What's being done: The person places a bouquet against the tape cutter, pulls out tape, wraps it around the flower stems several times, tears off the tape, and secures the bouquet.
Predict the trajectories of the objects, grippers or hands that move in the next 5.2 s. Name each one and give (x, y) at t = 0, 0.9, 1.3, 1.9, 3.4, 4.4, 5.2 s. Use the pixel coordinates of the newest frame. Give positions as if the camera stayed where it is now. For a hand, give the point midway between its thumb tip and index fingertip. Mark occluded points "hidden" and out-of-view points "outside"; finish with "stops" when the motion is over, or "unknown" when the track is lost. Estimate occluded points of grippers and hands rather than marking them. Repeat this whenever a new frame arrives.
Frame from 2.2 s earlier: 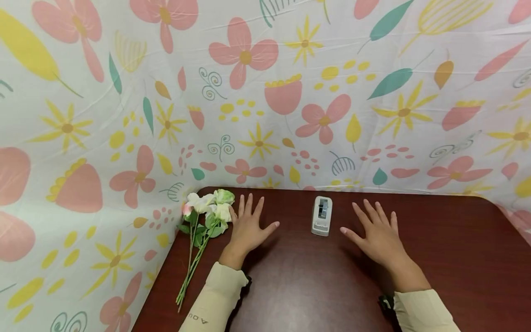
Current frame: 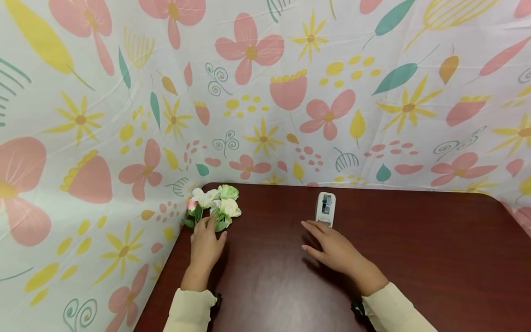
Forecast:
bouquet of white and pink flowers: (207, 213) (207, 213) (206, 223) (205, 222) (207, 222) (218, 223) (226, 220)
left hand: (230, 223) (215, 233) (210, 241) (207, 251) (218, 257) (234, 257) (243, 256)
right hand: (310, 234) (295, 240) (290, 241) (283, 241) (270, 241) (267, 241) (264, 242)

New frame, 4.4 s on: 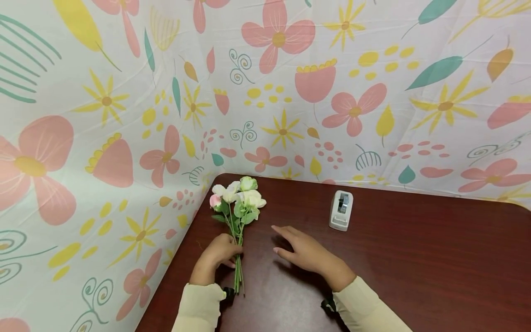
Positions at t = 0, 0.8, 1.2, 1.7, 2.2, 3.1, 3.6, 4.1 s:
bouquet of white and pink flowers: (236, 217) (246, 213) (249, 206) (257, 204) (261, 204) (264, 202) (264, 205) (261, 209)
left hand: (247, 251) (255, 250) (260, 246) (268, 247) (276, 247) (284, 245) (283, 248) (284, 253)

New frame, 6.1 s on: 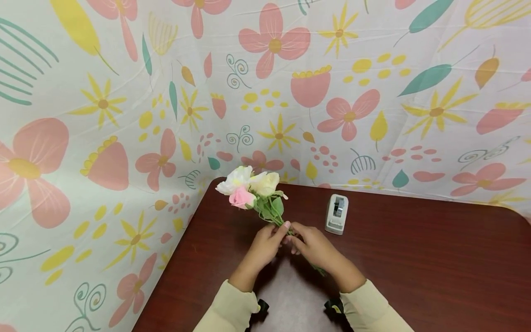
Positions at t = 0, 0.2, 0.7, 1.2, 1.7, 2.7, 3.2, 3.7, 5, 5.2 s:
bouquet of white and pink flowers: (265, 207) (265, 208) (269, 205) (273, 204) (274, 199) (272, 196) (273, 196) (273, 195) stops
left hand: (297, 229) (298, 224) (303, 218) (307, 217) (308, 211) (306, 204) (308, 203) (312, 210) (316, 220) (319, 233)
right hand: (295, 239) (296, 238) (301, 233) (306, 231) (316, 235) (331, 232) (336, 233) (327, 231) stops

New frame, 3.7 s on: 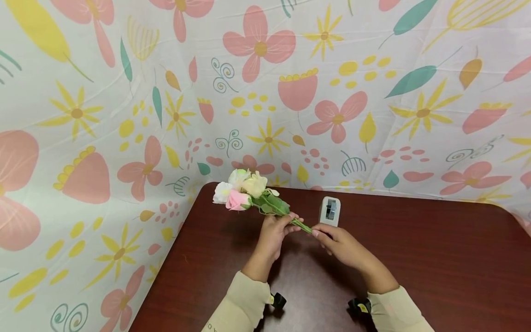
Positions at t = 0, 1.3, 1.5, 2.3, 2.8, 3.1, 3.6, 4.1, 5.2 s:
bouquet of white and pink flowers: (264, 200) (266, 201) (268, 201) (268, 219) (264, 231) (259, 234) stops
left hand: (303, 214) (308, 224) (311, 238) (330, 222) (325, 241) (325, 244) stops
right hand: (319, 235) (318, 234) (320, 232) (327, 243) (328, 246) (328, 246) (336, 229) (339, 221) (330, 226)

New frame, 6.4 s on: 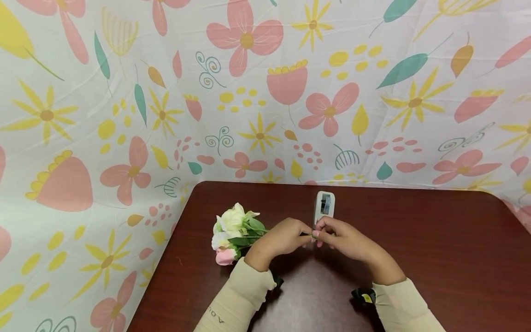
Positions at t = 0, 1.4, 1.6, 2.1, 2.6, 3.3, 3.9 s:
bouquet of white and pink flowers: (249, 234) (253, 234) (258, 226) (260, 227) stops
left hand: (320, 243) (326, 242) (319, 235) (320, 236) (325, 236) stops
right hand: (324, 236) (325, 244) (333, 242) (336, 242) (335, 245) (331, 242) (330, 238)

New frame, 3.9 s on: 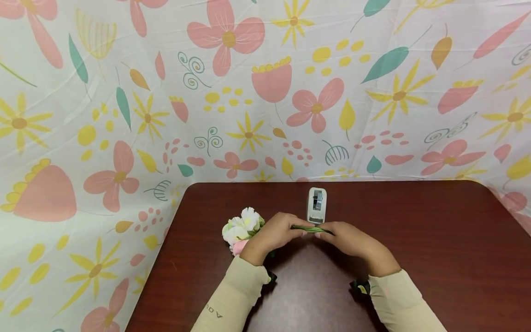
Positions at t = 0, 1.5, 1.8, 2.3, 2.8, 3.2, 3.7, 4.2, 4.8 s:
right hand: (322, 234) (329, 214) (328, 215) (327, 214) (330, 211) (329, 213) (328, 216) (327, 221) (326, 225)

